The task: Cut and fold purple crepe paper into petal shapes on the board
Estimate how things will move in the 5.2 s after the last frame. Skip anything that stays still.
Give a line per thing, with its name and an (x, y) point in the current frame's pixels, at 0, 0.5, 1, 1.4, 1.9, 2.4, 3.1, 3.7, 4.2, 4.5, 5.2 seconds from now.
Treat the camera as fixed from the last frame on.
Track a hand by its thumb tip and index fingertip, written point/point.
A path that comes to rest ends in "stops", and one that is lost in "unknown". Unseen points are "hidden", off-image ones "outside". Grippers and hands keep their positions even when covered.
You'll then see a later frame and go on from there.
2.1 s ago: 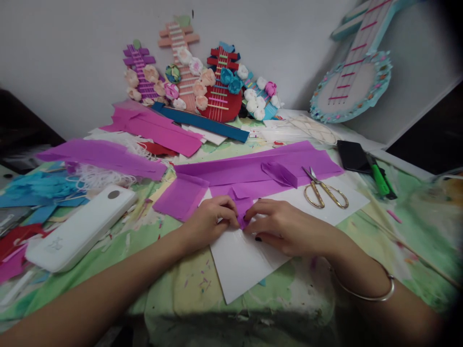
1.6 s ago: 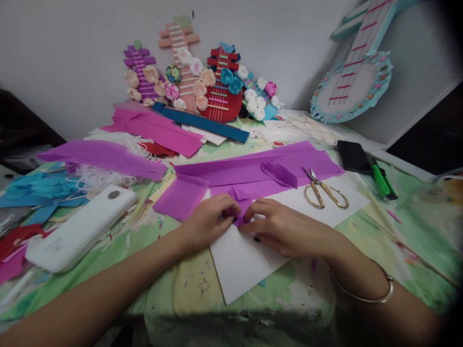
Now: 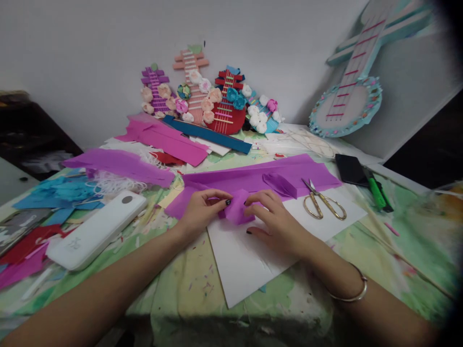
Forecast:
left hand: (230, 202)/(233, 198) (232, 210)/(234, 194) (229, 213)/(236, 199) (235, 219)/(239, 222) (235, 218)/(237, 221) (235, 214)/(233, 218) (233, 214)/(232, 219) (238, 220)/(244, 223) (235, 227)/(249, 220) (236, 228)/(245, 220) (229, 232)/(240, 221)
right hand: (251, 224)/(245, 218) (263, 208)/(259, 203) (262, 210)/(258, 212) (260, 216)/(255, 221) (259, 215)/(257, 217) (260, 215)/(258, 218) (259, 216)/(259, 218) (255, 217)/(245, 221) (267, 219)/(255, 222) (269, 218)/(257, 221) (271, 219)/(258, 217)

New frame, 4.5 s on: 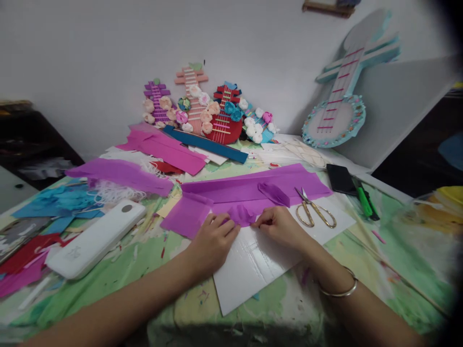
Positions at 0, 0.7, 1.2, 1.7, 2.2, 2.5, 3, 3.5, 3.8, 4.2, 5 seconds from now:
small purple crepe paper petal: (242, 216) (237, 214) (245, 227) (252, 236) (249, 233) (246, 231) (246, 230) (245, 230) stops
left hand: (231, 236)/(240, 228) (225, 240)/(235, 229) (218, 238)/(234, 229) (251, 251)/(246, 218) (237, 236)/(239, 237) (235, 235)/(234, 239) (236, 236)/(240, 235) (233, 235)/(235, 236) (234, 235)/(235, 236) (233, 230)/(231, 235) (234, 228)/(229, 236)
right hand: (263, 226)/(251, 229) (265, 227)/(253, 225) (271, 225)/(254, 207) (263, 232)/(260, 231) (261, 236)/(249, 232) (262, 232)/(257, 233) (259, 231)/(254, 233) (257, 234)/(255, 233) stops

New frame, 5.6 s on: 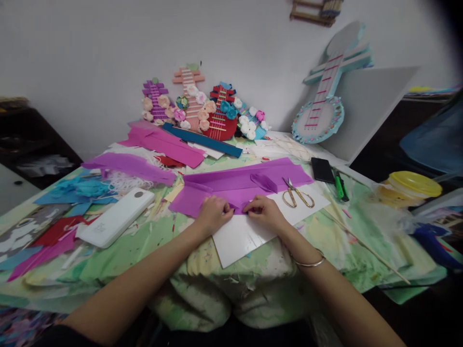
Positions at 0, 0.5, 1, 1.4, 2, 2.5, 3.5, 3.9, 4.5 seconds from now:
small purple crepe paper petal: (238, 207) (237, 208) (239, 208) (239, 209) (241, 209) (240, 209) (234, 195) (236, 198) (238, 195)
left hand: (230, 209)/(227, 215) (228, 212)/(225, 216) (232, 209)/(227, 215) (229, 211)/(224, 213) (234, 206)/(228, 200) (230, 210)/(228, 188) (236, 198)/(233, 193) (237, 196)/(233, 194) (234, 196)/(234, 190)
right hand: (252, 212)/(243, 211) (254, 214)/(243, 214) (253, 215)/(243, 214) (254, 214)/(245, 217) (255, 214)/(248, 220) (255, 214)/(248, 220) (234, 200)/(236, 197) (240, 199)/(238, 195) (247, 197)/(243, 191)

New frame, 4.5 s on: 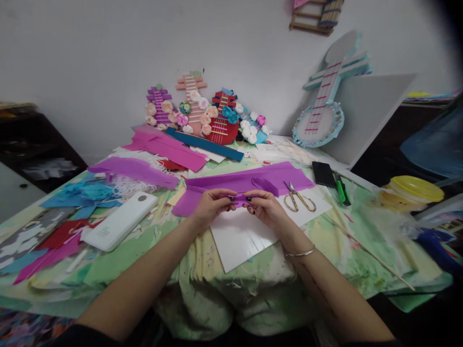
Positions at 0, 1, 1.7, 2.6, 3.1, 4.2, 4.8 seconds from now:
left hand: (236, 200)/(236, 194) (232, 202)/(230, 200) (236, 201)/(227, 198) (236, 200)/(227, 192) (230, 193)/(218, 188) (239, 207)/(239, 202) (239, 208)/(241, 207)
right hand: (248, 202)/(245, 195) (251, 205)/(252, 202) (244, 200)/(246, 202) (246, 203)/(247, 197) (240, 211)/(236, 203) (243, 205)/(245, 196) (248, 201)/(249, 199)

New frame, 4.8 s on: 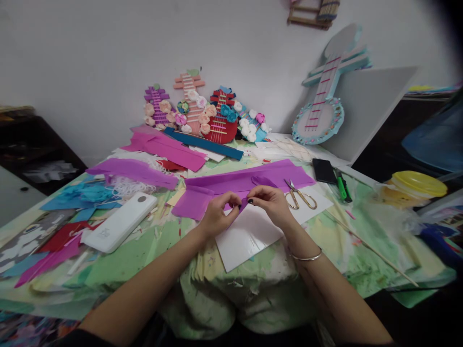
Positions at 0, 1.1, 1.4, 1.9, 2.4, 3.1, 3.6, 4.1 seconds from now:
small purple crepe paper petal: (242, 205) (242, 205) (245, 200) (245, 196) stops
left hand: (239, 207)/(241, 206) (241, 208)/(242, 205) (243, 207)/(240, 206) (239, 202)/(236, 195) (238, 199)/(233, 198) (234, 197)/(226, 198) (233, 197)/(221, 192) (237, 200)/(228, 190)
right hand: (248, 200)/(249, 198) (245, 203)/(246, 201) (251, 195)/(254, 195) (253, 192)/(257, 193) stops

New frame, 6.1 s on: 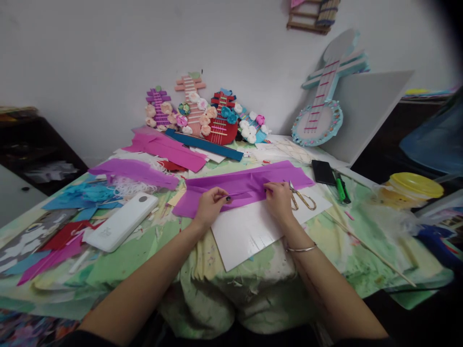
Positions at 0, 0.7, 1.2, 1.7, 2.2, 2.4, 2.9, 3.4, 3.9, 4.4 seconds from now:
second purple crepe paper petal: (258, 185) (242, 201) (240, 205) (240, 208) (242, 207) (242, 206) (241, 202) (241, 198) stops
left hand: (232, 197)/(229, 196) (234, 201)/(233, 199) (234, 207)/(236, 207) (238, 218)/(239, 208) (235, 213)/(242, 205) (233, 206)/(241, 203) (236, 202)/(238, 197) (236, 202)/(228, 196) stops
right hand: (266, 190)/(259, 188) (252, 206)/(244, 201) (249, 206)/(246, 202) (251, 208)/(246, 208) (252, 208)/(248, 208) (248, 209)/(246, 208) (245, 204)/(241, 196) (245, 203)/(245, 201) (244, 203)/(246, 200) (249, 196)/(245, 199)

